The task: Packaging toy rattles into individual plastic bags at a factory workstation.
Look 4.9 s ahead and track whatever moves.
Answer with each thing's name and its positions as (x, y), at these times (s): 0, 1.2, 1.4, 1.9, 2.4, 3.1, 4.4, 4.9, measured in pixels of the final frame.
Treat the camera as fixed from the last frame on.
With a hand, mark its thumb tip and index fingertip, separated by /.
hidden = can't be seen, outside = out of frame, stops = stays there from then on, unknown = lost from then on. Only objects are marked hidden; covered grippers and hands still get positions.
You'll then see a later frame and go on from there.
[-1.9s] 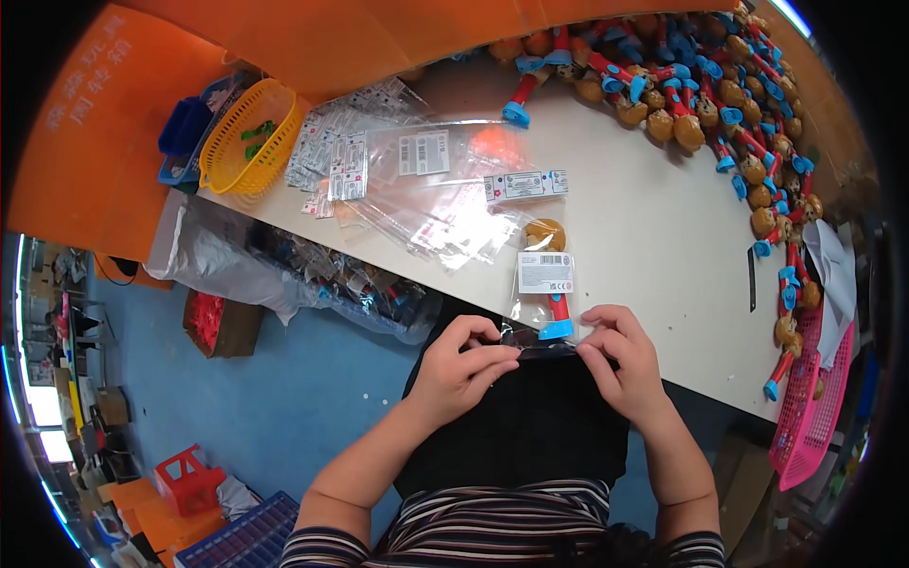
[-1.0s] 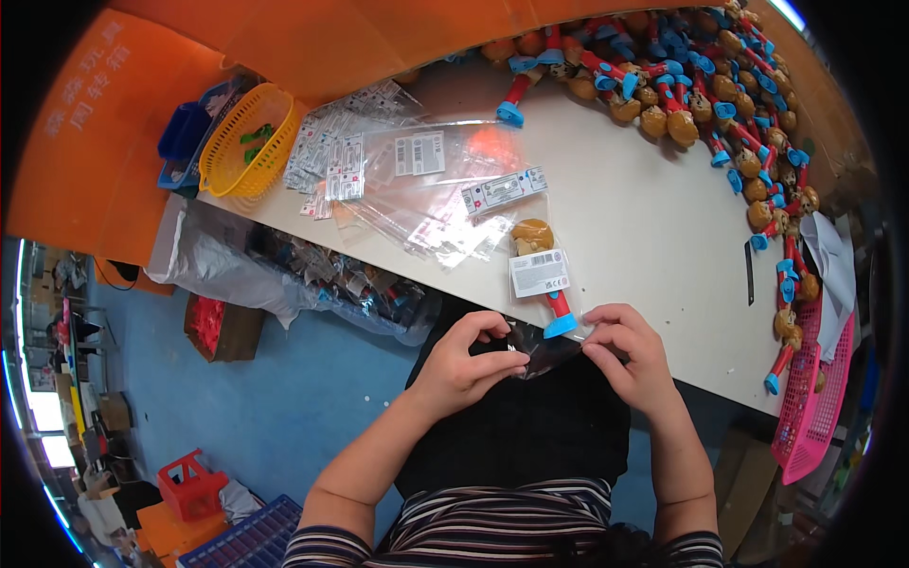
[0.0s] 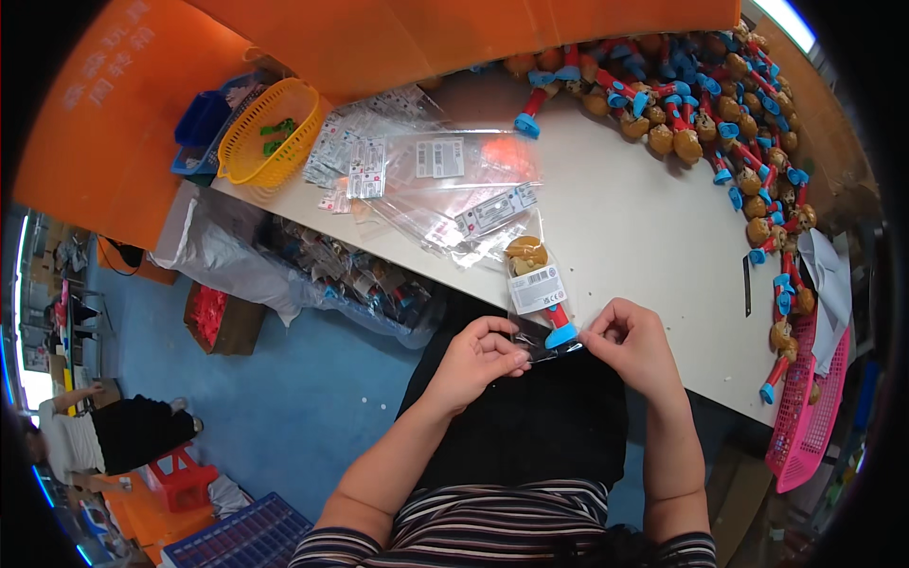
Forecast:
toy rattle packed in a clear bag: (535, 284) (532, 329) (534, 331) (534, 325) (563, 334) (573, 320) (498, 360) hidden
left hand: (520, 349)/(513, 331) (536, 318)/(530, 294) (538, 323)/(531, 296) (540, 317)/(537, 282) (565, 322)/(564, 289) (598, 344)/(556, 287) (518, 366)/(503, 319) (310, 229)/(316, 224)
right hand: (589, 337)/(602, 341) (552, 384)/(576, 357) (559, 388)/(572, 364) (586, 388)/(579, 373) (609, 386)/(605, 383) (591, 391)/(610, 368) (532, 418)/(549, 379) (587, 371)/(585, 364)

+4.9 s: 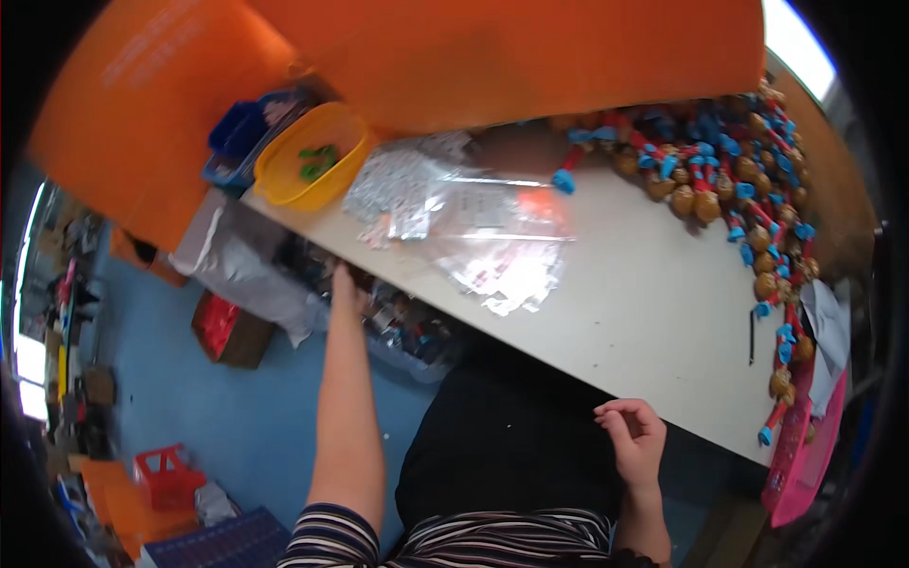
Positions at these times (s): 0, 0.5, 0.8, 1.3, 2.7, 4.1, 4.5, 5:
clear plastic bag with label: hidden hidden (484, 218) (519, 256) (537, 253) (587, 300) (563, 305) (562, 305)
brown-headed toy rattle with red handle and blue base: hidden hidden hidden hidden (620, 323) (595, 304) (566, 307) (562, 310)
left hand: (342, 255)/(348, 250) (481, 252)/(476, 231) (550, 242)/(548, 232) (579, 305)/(567, 270) (584, 294)/(581, 290) (613, 373)/(617, 363) (583, 376)/(587, 368) (596, 395)/(597, 383)
right hand: (607, 415)/(606, 409) (631, 343)/(625, 345) (627, 342)/(619, 344) (589, 269)/(582, 279) (646, 354)/(654, 333) (621, 355)/(649, 323) (603, 365)/(612, 346) (608, 371)/(601, 375)

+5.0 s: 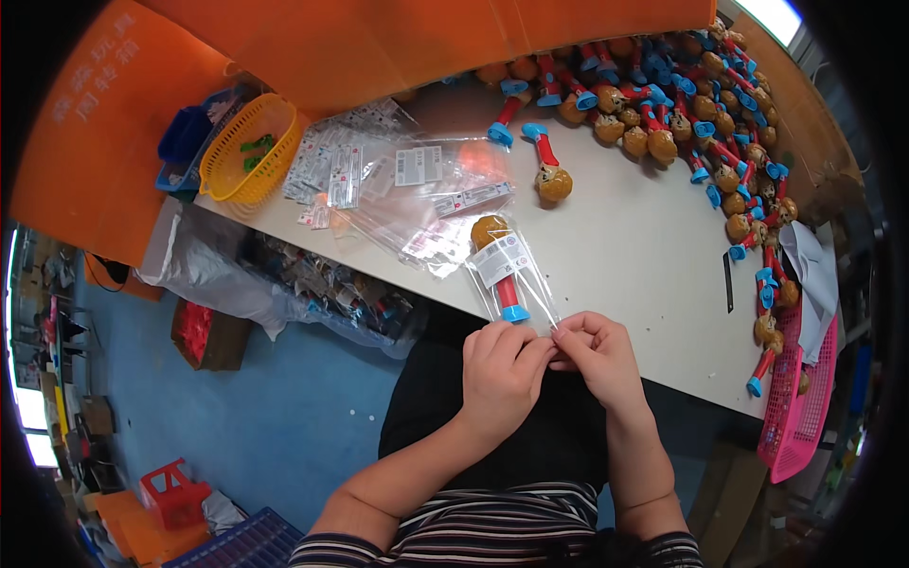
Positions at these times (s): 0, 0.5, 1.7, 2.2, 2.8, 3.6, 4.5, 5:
clear plastic bag with label: (500, 261) (503, 253) (512, 248) (515, 247) (509, 252) (495, 258) (479, 266) (471, 273)
brown-headed toy rattle with red handle and blue base: (500, 267) (504, 257) (509, 253) (510, 253) (505, 259) (493, 262) (484, 269) (472, 271)
thin clear adhesive backing strip: hidden (536, 344) (488, 384) (494, 370) hidden hidden hidden hidden
left hand: (548, 353)/(547, 341) (517, 365)/(508, 362) (268, 201)/(284, 198) (482, 376)/(496, 384) (243, 150)/(231, 138) (502, 364)/(513, 339) (513, 330)/(509, 327) (503, 335)/(502, 327)
right hand: (560, 327)/(554, 332) (563, 310)/(555, 319) (562, 314)/(559, 325) (561, 314)/(557, 324) (564, 313)/(561, 322) (562, 338)/(555, 324) (524, 331)/(538, 313) (515, 326)/(522, 324)

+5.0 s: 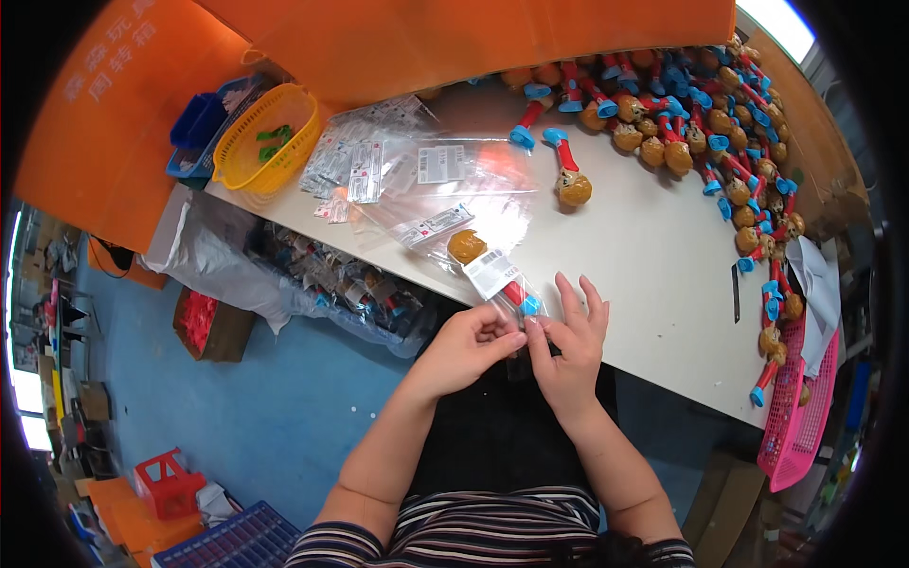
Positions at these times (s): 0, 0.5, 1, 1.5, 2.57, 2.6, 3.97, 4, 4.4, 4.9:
clear plastic bag with label: (490, 274) (485, 264) (489, 269) (496, 271) (491, 276) (491, 276) (505, 295) (504, 295) (490, 316) (494, 346)
brown-headed toy rattle with red handle and blue base: (491, 273) (485, 264) (492, 276) (498, 274) (496, 277) (497, 276) (512, 296) (509, 296) (495, 313) (498, 347)
left hand: (520, 337)/(518, 329) (477, 265)/(463, 257) (487, 267)/(473, 259) (501, 292)/(499, 277) (488, 372)/(487, 361) (488, 372)/(487, 361) (486, 359)/(484, 345) (487, 359)/(486, 347) (476, 376)/(472, 355) (493, 300)/(479, 283)
right hand: (531, 328)/(538, 327) (529, 335)/(537, 318) (516, 336)/(532, 315) (542, 358)/(551, 339) (550, 359)/(553, 339) (549, 360)/(550, 339) (552, 361)/(551, 368) (547, 357)/(539, 369) (557, 342)/(532, 345) (519, 396)/(519, 382)

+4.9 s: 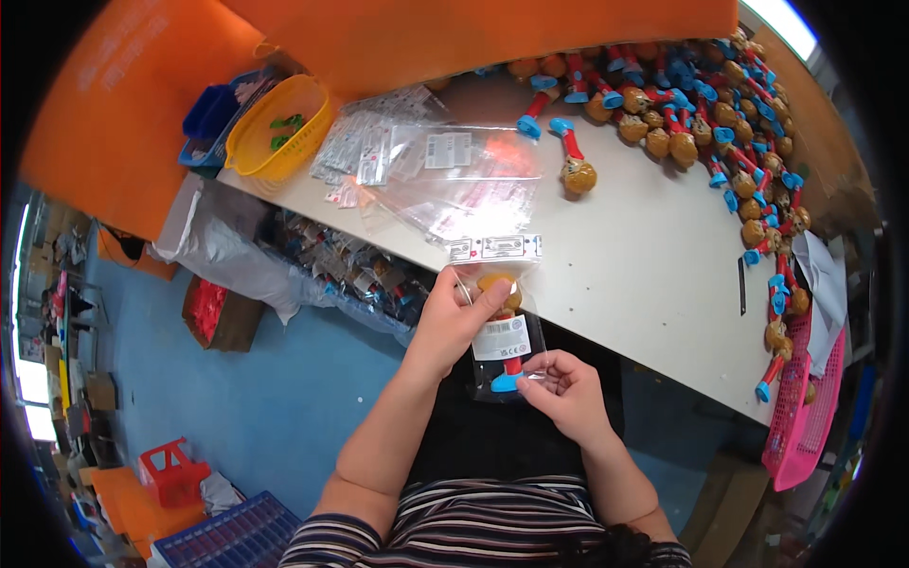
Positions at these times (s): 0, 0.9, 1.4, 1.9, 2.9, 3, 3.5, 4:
clear plastic bag with label: (500, 329) (558, 346) (564, 354) (582, 344) (581, 342) (581, 340) (574, 325) (395, 316)
brown-headed toy rattle with red handle and blue base: (504, 331) (568, 352) (570, 360) (586, 349) (582, 346) (584, 343) (577, 326) (398, 320)
left hand: (500, 282)/(486, 267) (547, 325)/(531, 290) (554, 326)/(541, 285) (578, 328)/(579, 298) (598, 314)/(583, 290) (592, 307)/(579, 283) (568, 275)/(564, 260) (385, 292)/(374, 281)
right hand: (524, 380)/(524, 368) (562, 391)/(584, 363) (589, 401)/(579, 374) (591, 408)/(593, 370) (571, 399)/(586, 367) (595, 394)/(590, 366) (626, 376)/(594, 366) (618, 374)/(600, 364)

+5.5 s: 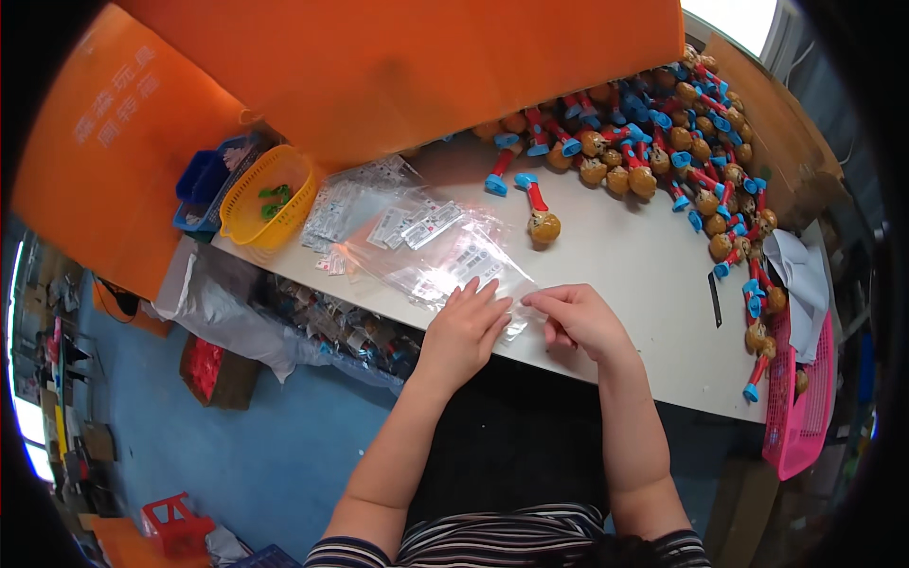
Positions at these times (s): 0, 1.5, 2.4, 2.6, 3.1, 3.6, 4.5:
brown-headed toy rattle with red handle and blue base: (538, 207) (547, 212) (571, 338) (577, 321) (570, 331) (578, 324) (551, 332)
clear plastic bag with label: (469, 266) (473, 271) (492, 264) (489, 263) (493, 255) (506, 250) (506, 294)
left hand: (504, 320)/(506, 299) (498, 319)/(503, 310) (519, 295)/(511, 300) (524, 297)/(514, 301) (524, 300)/(520, 297) (546, 309)/(543, 304) (556, 339)/(552, 333)
right hand: (534, 295)/(526, 314) (557, 216)/(547, 197) (586, 360)/(595, 346) (588, 349)/(597, 336) (583, 353)/(585, 343) (582, 345)/(588, 331) (575, 371)/(592, 350)

